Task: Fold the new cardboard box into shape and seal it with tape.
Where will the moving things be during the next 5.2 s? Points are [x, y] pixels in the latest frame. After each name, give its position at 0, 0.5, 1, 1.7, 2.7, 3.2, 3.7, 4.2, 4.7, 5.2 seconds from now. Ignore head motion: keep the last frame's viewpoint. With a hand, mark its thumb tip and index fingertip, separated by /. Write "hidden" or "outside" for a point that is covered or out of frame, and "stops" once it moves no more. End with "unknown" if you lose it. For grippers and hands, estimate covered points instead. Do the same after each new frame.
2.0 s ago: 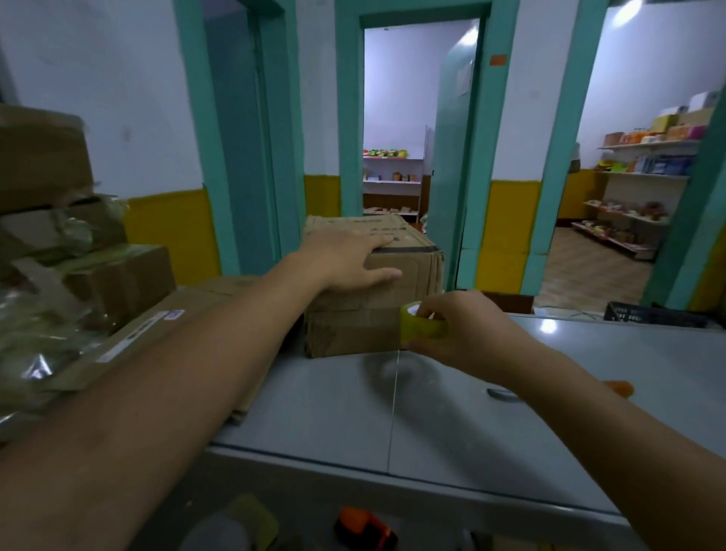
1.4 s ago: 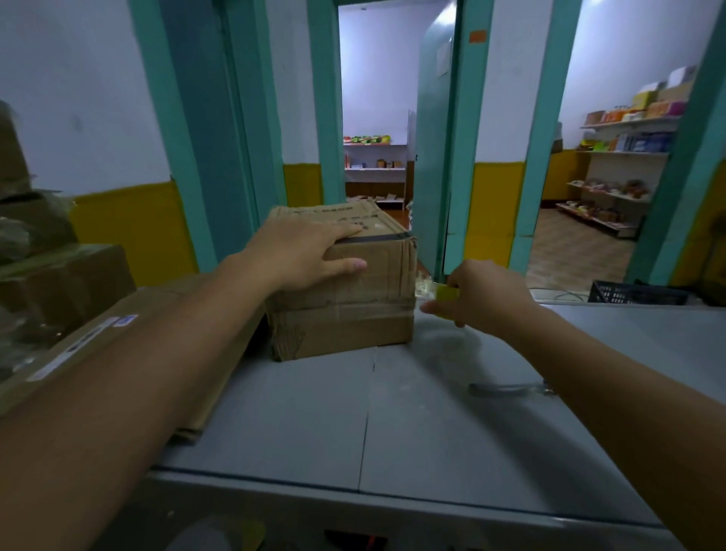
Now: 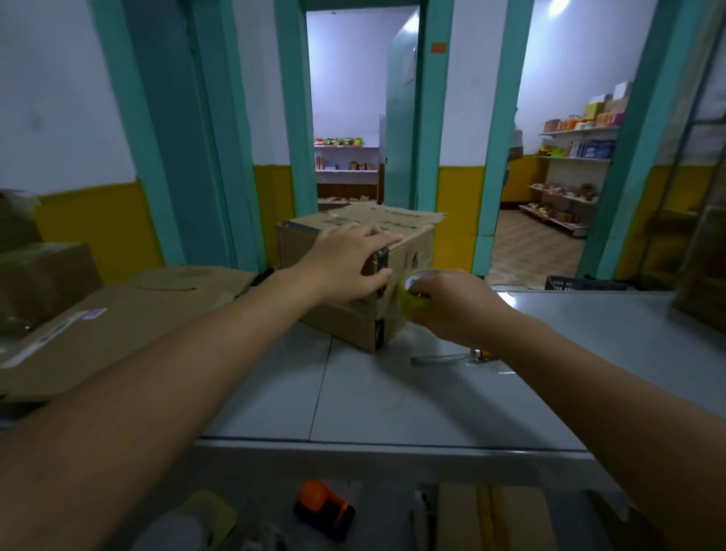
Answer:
yellow tape roll: [415, 296] [419, 282] [435, 285] [437, 286] [437, 288] stops
curved knife with orange wooden handle: [474, 357] [474, 357] [474, 357] [473, 325] [420, 326] [418, 330] [414, 332] [414, 339] [417, 348] [415, 347]
left hand: [393, 268]/[401, 232] [412, 265]/[411, 219] [423, 272]/[423, 229] [426, 275]/[424, 235] [425, 275]/[425, 237] [426, 276]/[423, 240] stops
right hand: [408, 313]/[407, 297] [406, 294]/[413, 281] [428, 309]/[438, 281] [489, 336]/[478, 335] [418, 324]/[421, 349] [416, 327]/[420, 351] [416, 332]/[413, 353] [415, 339]/[410, 355] stops

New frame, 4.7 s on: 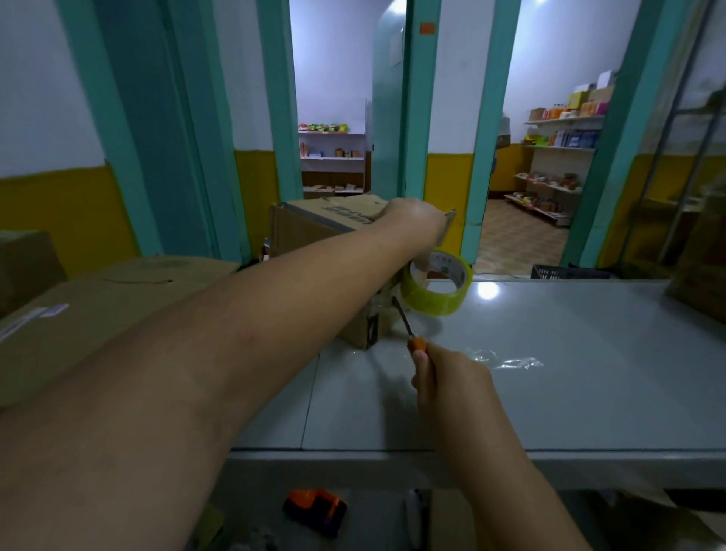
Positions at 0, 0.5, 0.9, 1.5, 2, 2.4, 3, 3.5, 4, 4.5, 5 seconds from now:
yellow tape roll: [437, 282] [437, 282] [435, 280] [443, 268] [442, 273] [445, 266] [445, 268] [449, 264] [449, 266] stops
curved knife with orange wooden handle: [416, 342] [414, 341] [416, 340] [413, 346] [458, 401] stops
left hand: [427, 265]/[421, 230] [426, 263]/[421, 230] [426, 266]/[417, 234] [427, 252]/[416, 231] stops
right hand: [416, 337]/[408, 352] [415, 338]/[405, 349] [412, 334]/[410, 350] [419, 348]/[427, 368] [429, 389]/[451, 349] [386, 307]/[392, 308] [389, 303]/[392, 305] [388, 288]/[398, 291] [399, 287]/[403, 303] [396, 299]/[394, 301] [397, 302]/[396, 308]

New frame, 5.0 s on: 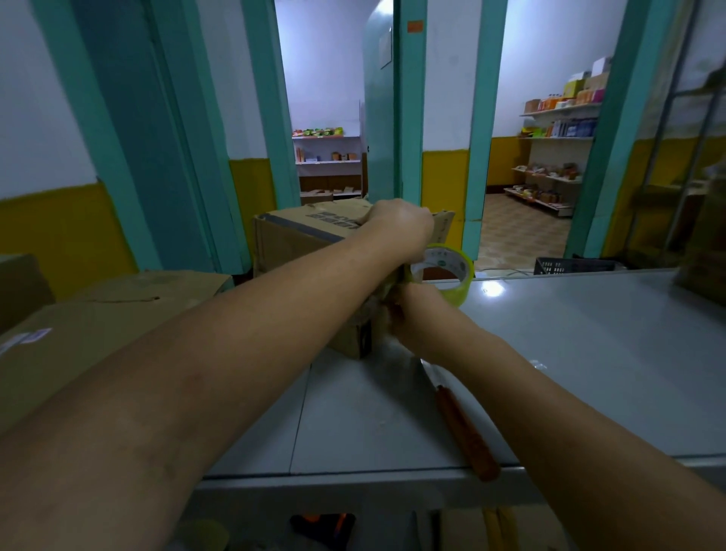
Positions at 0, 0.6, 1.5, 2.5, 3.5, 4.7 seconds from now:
small printed cardboard box: [349, 276] [349, 274] [338, 266] stops
yellow tape roll: [442, 274] [444, 305] [498, 334] [460, 359] [355, 406] [347, 378]
left hand: [416, 253]/[408, 226] [460, 218]/[415, 221] [447, 330]/[452, 308] [424, 299]/[432, 310] [365, 375]/[378, 352] [363, 409]/[368, 388]
right hand: [390, 309]/[390, 316] [449, 325]/[443, 298] [485, 374]/[479, 331] [442, 340]/[456, 286] [366, 306]/[375, 286] [352, 203]/[353, 220]

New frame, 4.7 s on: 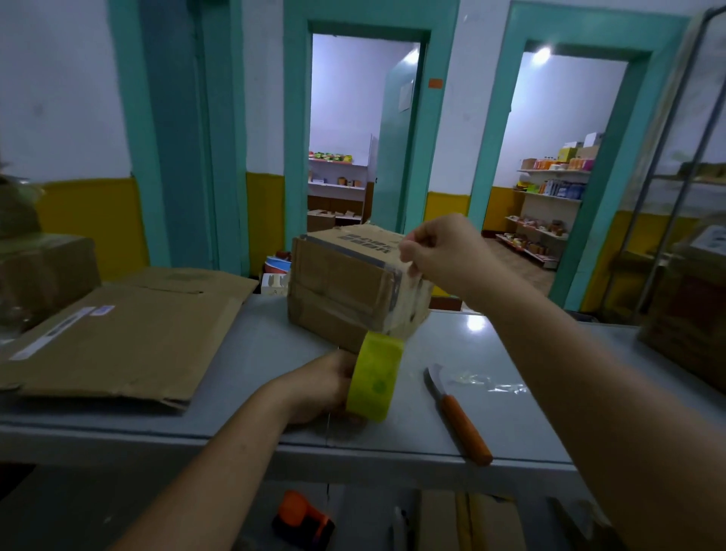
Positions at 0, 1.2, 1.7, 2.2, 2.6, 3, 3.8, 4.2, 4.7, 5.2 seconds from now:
small printed cardboard box: [358, 286] [358, 286] [358, 286] [358, 286] [358, 286] [358, 286] [364, 284] [356, 285] [357, 270] [362, 271]
yellow tape roll: [375, 376] hidden hidden [341, 385] [341, 389] [341, 388] [343, 379] [354, 367] [361, 370] [376, 381]
right hand: [403, 241]/[401, 253] [404, 240]/[408, 248] [397, 246]/[402, 254] [399, 253]/[400, 256] [398, 264]/[421, 256] [417, 242]/[418, 250] [377, 285]/[385, 252] [389, 261]/[391, 245] [399, 220]/[395, 219] [403, 209]/[398, 208]

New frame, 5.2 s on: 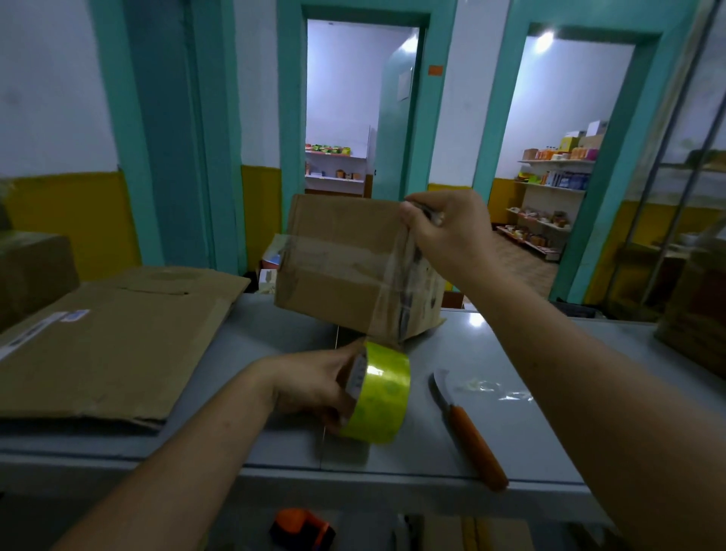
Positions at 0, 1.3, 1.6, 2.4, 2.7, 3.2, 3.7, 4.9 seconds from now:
small printed cardboard box: [360, 268] [351, 238] [369, 250] [383, 257] [383, 256] [386, 262] [371, 272] [360, 273]
yellow tape roll: [375, 392] [356, 311] [357, 268] [387, 308] [389, 292] [388, 304] [386, 290] [402, 296]
curved knife with orange wooden handle: [465, 428] [465, 428] [465, 428] [465, 428] [465, 428] [465, 428] [465, 428] [479, 248]
left hand: [356, 417]/[388, 357] [376, 322]/[396, 326] [383, 288]/[389, 295] [408, 338]/[400, 355] [405, 326]/[409, 335] [375, 318]/[366, 310] [413, 246]/[427, 190] [415, 234]/[433, 186]
right hand: [405, 200]/[399, 199] [437, 152]/[445, 170] [445, 167]/[449, 191] [469, 191]/[466, 212] [467, 190]/[466, 210] [473, 194]/[467, 213] [486, 223]/[467, 254] [504, 261]/[493, 267]

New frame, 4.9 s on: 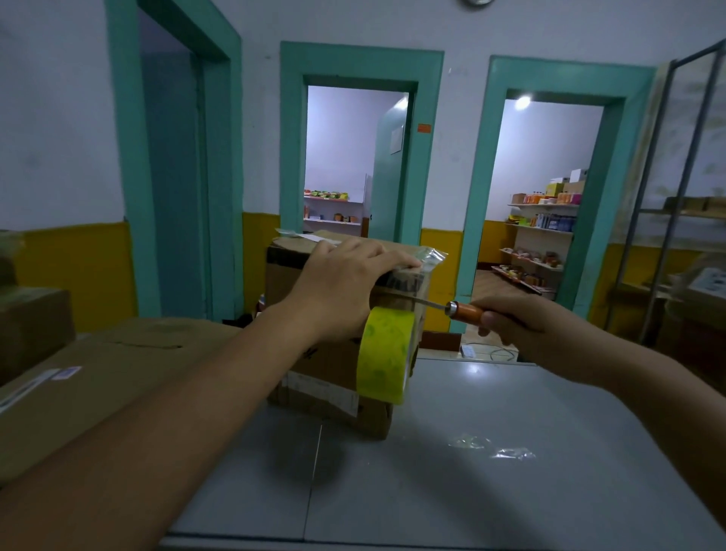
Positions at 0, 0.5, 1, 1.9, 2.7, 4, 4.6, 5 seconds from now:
small printed cardboard box: [346, 332] [343, 332] [343, 332] [343, 333] [374, 329] [413, 347] [442, 339] [461, 344]
yellow tape roll: [386, 354] [389, 351] [385, 369] [382, 378] [349, 367] [275, 436] stops
curved knife with orange wooden handle: [456, 310] [443, 305] [450, 316] [517, 457] stops
left hand: [397, 295]/[413, 251] [404, 302]/[413, 248] [401, 323]/[415, 252] [388, 324]/[408, 250] [376, 336]/[401, 256] [421, 261]/[431, 257] [413, 284]/[424, 261] [410, 279]/[424, 261]
right hand: [481, 321]/[470, 327] [462, 314]/[451, 320] [466, 320]/[450, 323] [422, 285]/[430, 260] [415, 312]/[407, 256] [416, 312]/[421, 266] [476, 281]/[463, 267] [503, 283]/[490, 268]

